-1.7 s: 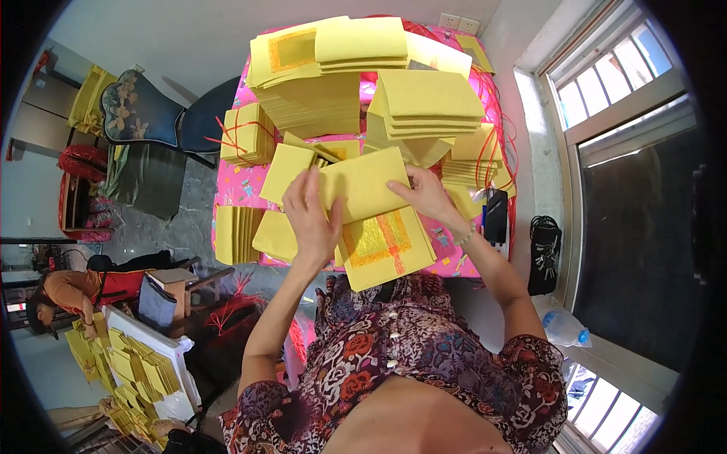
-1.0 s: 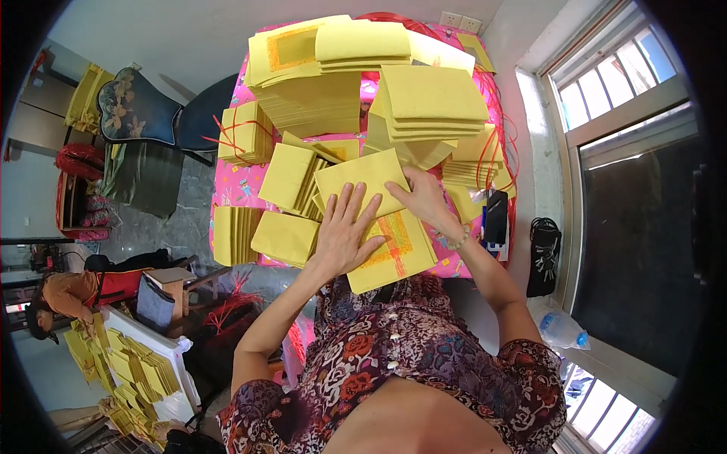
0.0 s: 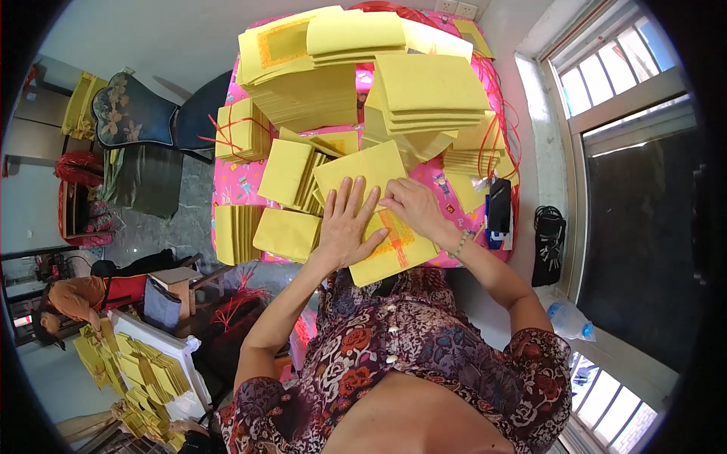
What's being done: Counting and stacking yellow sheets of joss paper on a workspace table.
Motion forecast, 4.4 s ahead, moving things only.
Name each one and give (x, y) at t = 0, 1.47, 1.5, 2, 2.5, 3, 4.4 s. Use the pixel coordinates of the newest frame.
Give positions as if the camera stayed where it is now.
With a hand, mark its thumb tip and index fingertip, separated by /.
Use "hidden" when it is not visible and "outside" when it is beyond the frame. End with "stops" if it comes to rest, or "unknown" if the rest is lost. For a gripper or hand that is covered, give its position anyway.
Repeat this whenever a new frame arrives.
bundle of yellow joss paper: (361, 179) (352, 183) (349, 183) (409, 77) (418, 76) (415, 86) (428, 81)
left hand: (385, 232)/(376, 189) (318, 201)/(304, 183) (314, 203)/(300, 184) (363, 99)/(353, 82) (390, 87)/(381, 79) (388, 99)/(351, 82) (374, 194)/(364, 179)
right hand: (382, 202)/(395, 197) (379, 209)/(380, 190) (379, 210)/(380, 188) (465, 92)/(470, 71) (458, 87)/(467, 72) (457, 93)/(469, 80) (447, 172)/(447, 160)

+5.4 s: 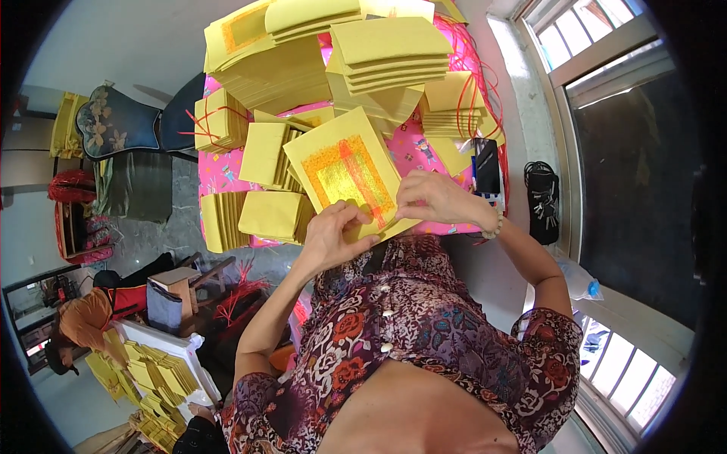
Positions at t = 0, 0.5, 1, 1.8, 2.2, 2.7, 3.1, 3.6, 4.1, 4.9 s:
bundle of yellow joss paper: (346, 179) (344, 178) (344, 178) (351, 138) (340, 138) (339, 138) (348, 172) stops
left hand: (373, 240)/(363, 220) (367, 226)/(362, 228) (364, 225)/(359, 229) (316, 155)/(308, 134) (320, 162)/(295, 136) (317, 156)/(297, 135) (323, 204)/(323, 193) (335, 194)/(312, 175) (333, 188)/(303, 164) (333, 187)/(315, 167)
right hand: (401, 219)/(409, 209) (397, 211)/(402, 207) (398, 219)/(397, 208) (391, 117)/(390, 89) (372, 144)/(383, 102) (382, 131)/(384, 103) (401, 186)/(392, 175) (386, 167)/(389, 163) (382, 160)/(394, 164) (380, 159)/(394, 162)

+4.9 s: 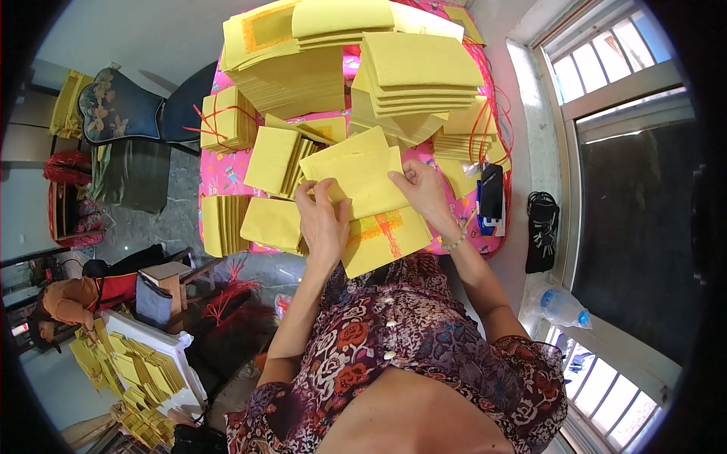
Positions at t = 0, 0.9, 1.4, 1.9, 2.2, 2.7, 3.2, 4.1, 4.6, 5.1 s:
bundle of yellow joss paper: (360, 185) (358, 180) (360, 183) (358, 183) (358, 182) (359, 182) (357, 183) (409, 44) (405, 62) (409, 58)
left hand: (341, 201)/(326, 179) (359, 206)/(352, 193) (356, 211)/(349, 194) (340, 218)/(334, 205) (341, 217)/(334, 206) (332, 217)/(329, 204) (331, 208)/(313, 186) (369, 43)/(345, 25) (372, 64)/(349, 48) (372, 60)/(355, 46)
right hand: (390, 176)/(403, 180) (376, 209)/(385, 204) (377, 213)/(389, 205) (369, 213)/(386, 203) (368, 214)/(386, 203) (402, 175)/(411, 171) (399, 184)/(408, 178) (457, 45)/(459, 47) (446, 61)/(455, 60) (453, 54)/(455, 56)

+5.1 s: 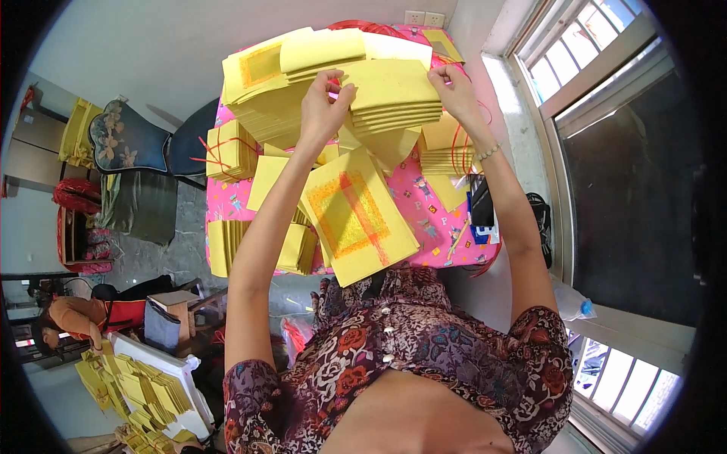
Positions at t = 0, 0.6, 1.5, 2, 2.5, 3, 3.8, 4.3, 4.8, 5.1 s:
bundle of yellow joss paper: (356, 216) (356, 216) (351, 212) (352, 212) (351, 211) (356, 190) (340, 165) (347, 174) stops
left hand: (354, 88)/(340, 76) (366, 230)/(353, 221) (371, 272)/(362, 263) (371, 266)/(363, 266) (367, 263)/(359, 264) (327, 213)/(320, 195) (330, 194)/(300, 174) (326, 197)/(300, 182) (328, 205)/(303, 190) (326, 199)/(306, 184)
right hand: (428, 74)/(431, 76) (407, 228)/(408, 210) (401, 262)/(402, 249) (400, 259)/(401, 249) (399, 254)/(401, 244) (389, 189)/(386, 174) (372, 160)/(379, 135) (378, 179)/(389, 151) (369, 179)/(379, 152) (373, 176)/(380, 152)

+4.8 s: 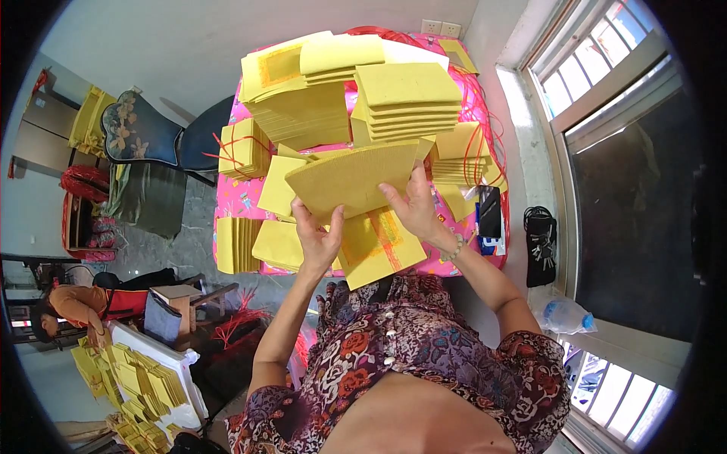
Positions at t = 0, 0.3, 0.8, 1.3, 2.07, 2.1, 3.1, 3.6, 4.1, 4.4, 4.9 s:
bundle of yellow joss paper: (353, 180) (357, 177) (367, 216) (359, 201) stops
left hand: (339, 207)/(315, 190) (337, 201)/(318, 185) (346, 250)/(337, 234) (342, 227)/(324, 212) (341, 224)/(327, 209) (341, 224)/(327, 209) (340, 221)/(327, 205) (345, 223)/(349, 215) (361, 226)/(352, 218) (360, 228)/(356, 226) (363, 230)/(359, 228)
right hand: (381, 184)/(391, 157) (385, 181)/(393, 157) (405, 224)/(402, 217) (390, 208)/(399, 204) (385, 204)/(404, 206) (385, 203)/(404, 206) (385, 202)/(402, 206) (385, 200)/(402, 204) (384, 201)/(400, 204) (390, 188)/(404, 184) (381, 224)/(390, 220)

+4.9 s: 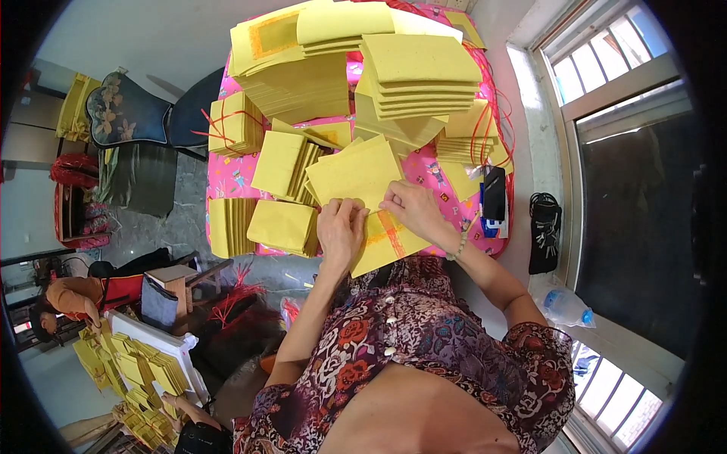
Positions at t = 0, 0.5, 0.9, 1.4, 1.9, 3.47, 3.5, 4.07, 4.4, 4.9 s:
bundle of yellow joss paper: (356, 177) (354, 177) (356, 178) (356, 178) (344, 179) (415, 52) stops
bundle of yellow joss paper: (384, 230) (384, 230) (384, 230) (384, 230) (384, 230) (384, 230) (384, 230) (373, 203) stops
left hand: (365, 212)/(360, 210) (364, 212)/(359, 210) (357, 215)/(355, 210) (336, 209)/(337, 206) (312, 204)/(302, 190) (359, 66)/(335, 52) (352, 68)/(328, 53) (390, 271)/(385, 249) (386, 261)/(381, 250) (384, 252)/(378, 251)
right hand: (384, 206)/(394, 201) (385, 196)/(396, 193) (376, 208)/(385, 200) (376, 214)/(381, 199) (367, 209)/(367, 195) (457, 59)/(468, 53) (461, 59)/(472, 53) (419, 255)/(418, 235) (419, 254)/(421, 236) (413, 246)/(417, 238)

